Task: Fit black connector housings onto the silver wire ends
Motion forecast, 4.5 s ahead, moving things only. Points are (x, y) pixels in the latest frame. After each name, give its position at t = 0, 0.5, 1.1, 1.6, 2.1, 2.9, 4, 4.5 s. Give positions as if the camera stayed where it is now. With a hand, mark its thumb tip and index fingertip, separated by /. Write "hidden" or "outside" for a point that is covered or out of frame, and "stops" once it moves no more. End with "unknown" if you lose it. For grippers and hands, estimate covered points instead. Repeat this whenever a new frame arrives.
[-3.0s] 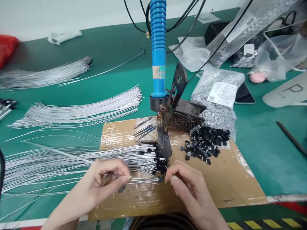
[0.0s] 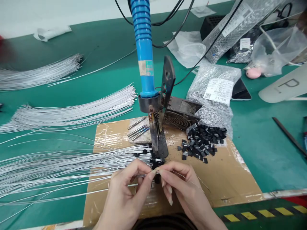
left hand: (151, 171)/(153, 183) (151, 171)/(153, 182) (152, 171)/(154, 180) (151, 169)/(153, 175) (151, 170)/(154, 176) (152, 173)/(155, 181) (152, 173)/(154, 181) (151, 170)/(152, 174)
right hand: (161, 170)/(157, 177) (162, 170)/(159, 178) (163, 168)/(158, 176) (161, 169)/(156, 171) (159, 170)/(156, 173) (161, 171)/(158, 178) (163, 171)/(160, 179) (181, 163)/(168, 167)

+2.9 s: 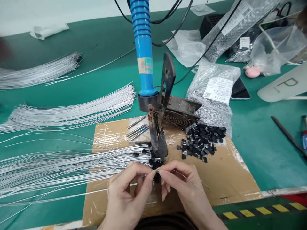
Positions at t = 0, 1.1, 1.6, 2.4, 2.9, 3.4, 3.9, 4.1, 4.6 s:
thin solder wire: (189, 181) (188, 181) (193, 179) (200, 185) (188, 194) (187, 193) (192, 193) (195, 192) (190, 187)
small black connector housing: (179, 148) (179, 148) (179, 148) (180, 151) (160, 168) (159, 169) (159, 168) (157, 165) (154, 158)
left hand: (151, 172)/(154, 181) (152, 173)/(154, 180) (151, 170)/(152, 174) (150, 169)/(151, 172) (154, 170)/(155, 180) (156, 171)/(156, 180) (157, 169)/(156, 177) (155, 166)/(154, 172) (151, 159)/(152, 165)
right hand: (161, 170)/(158, 177) (162, 171)/(160, 179) (180, 163)/(168, 166) (184, 159)/(182, 161) (163, 165)/(160, 169) (162, 167)/(159, 171) (176, 165)/(162, 158) (182, 165)/(174, 149) (177, 163)/(179, 174)

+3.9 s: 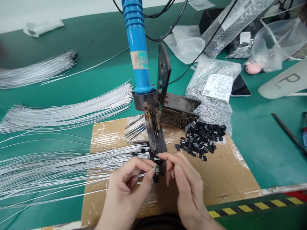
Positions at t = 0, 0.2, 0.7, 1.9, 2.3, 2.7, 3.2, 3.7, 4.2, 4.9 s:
thin solder wire: (191, 194) (194, 192) (189, 188) (183, 186) (182, 186) (180, 187) (178, 190) stops
small bunch of silver wires: (92, 182) (92, 181) (92, 178) (92, 174) (90, 175) (90, 176) (89, 177) (89, 177) (88, 178) (87, 179)
small black connector housing: (157, 168) (155, 165) (152, 158) (152, 153) (152, 154) (152, 154) stops
left hand: (155, 170)/(154, 177) (153, 166)/(152, 172) (149, 159)/(150, 165) (148, 153)/(149, 159) (149, 154)/(150, 160) (148, 154)/(149, 159) (148, 154)/(150, 160) stops
right hand: (175, 165)/(160, 158) (181, 164)/(173, 148) (176, 163)/(177, 174) (164, 165)/(168, 171) (164, 165)/(168, 172) (164, 164)/(166, 171) (164, 164)/(164, 171) (164, 164)/(163, 170) (165, 165)/(164, 170) (163, 164)/(162, 170)

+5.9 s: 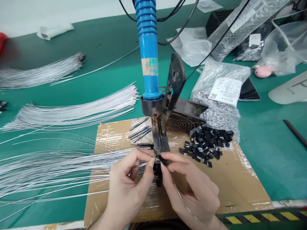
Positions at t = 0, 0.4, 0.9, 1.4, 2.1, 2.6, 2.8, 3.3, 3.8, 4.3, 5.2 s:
thin solder wire: (182, 198) (182, 199) (183, 198) (183, 199) (200, 192) (230, 181) (231, 178) (228, 177) (230, 183) (186, 211) (191, 188)
small bunch of silver wires: (92, 180) (92, 181) (92, 180) (91, 181) (85, 179) (70, 177) hidden hidden hidden hidden hidden
small bunch of silver wires: hidden hidden hidden hidden hidden hidden hidden (55, 127) (52, 145) (67, 169) (91, 184)
small black connector housing: (157, 160) (157, 161) (158, 160) (157, 160) (150, 162) hidden hidden hidden hidden hidden hidden
left hand: (152, 160)/(154, 166) (152, 160)/(154, 166) (152, 160)/(155, 166) (152, 160)/(155, 167) (145, 161)/(147, 170) (119, 146)/(123, 143) (113, 122)/(117, 121) (106, 117)/(108, 116) (102, 152)/(98, 159) (125, 181)/(122, 194) (153, 176)/(154, 189)
right hand: (168, 166)/(166, 173) (168, 165)/(166, 172) (169, 165)/(166, 172) (168, 165)/(165, 171) (182, 156)/(181, 163) (224, 163)/(211, 163) (231, 163)/(211, 158) (220, 159)/(204, 161) (234, 169)/(204, 166) (163, 186)/(166, 202) (189, 165)/(172, 173)

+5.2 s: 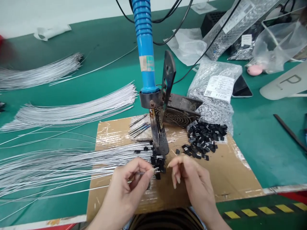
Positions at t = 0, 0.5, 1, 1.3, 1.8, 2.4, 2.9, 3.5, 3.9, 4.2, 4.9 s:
thin solder wire: (188, 178) (187, 183) (189, 182) (190, 179) (188, 180) (187, 180) (188, 180) (191, 177) (192, 176) (189, 178) (210, 180)
left hand: (152, 168)/(153, 180) (154, 169)/(154, 180) (157, 171)/(154, 184) (157, 172)/(154, 186) (153, 171)/(153, 182) (154, 168)/(156, 180) (153, 168)/(154, 177) (154, 170)/(155, 180) (153, 170)/(155, 179) (153, 169)/(154, 176) (153, 165)/(155, 170)
right hand: (186, 157)/(170, 165) (159, 171)/(154, 171) (161, 172)/(157, 177) (161, 171)/(159, 179) (161, 169)/(159, 177) (164, 168)/(160, 174) (160, 168)/(157, 172) (162, 170)/(160, 176) (162, 169)/(159, 176) (163, 166)/(159, 174) (183, 158)/(179, 156)

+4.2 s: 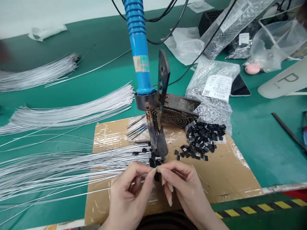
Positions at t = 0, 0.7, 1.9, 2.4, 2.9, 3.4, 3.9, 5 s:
thin solder wire: (188, 180) (209, 181) (198, 180) (194, 183) (195, 189) (191, 188) (184, 181) (184, 180)
small bunch of silver wires: (94, 181) (93, 181) (94, 181) (96, 180) (97, 179) (95, 178) (96, 173) (95, 173)
small black connector housing: (183, 155) (182, 155) (164, 166) (159, 169) (160, 168) (157, 161) (154, 153) (154, 152)
left hand: (151, 171)/(153, 178) (152, 167)/(153, 172) (150, 168)/(151, 173) (158, 170)/(156, 179) (159, 170)/(157, 177) (153, 160)/(153, 167) (153, 154)/(152, 160) (151, 153)/(151, 158)
right hand: (161, 168)/(158, 176) (182, 159)/(178, 157) (165, 163)/(165, 166) (160, 168)/(160, 173) (167, 165)/(160, 166) (176, 166)/(179, 179) (168, 164)/(173, 174) (168, 162)/(172, 174)

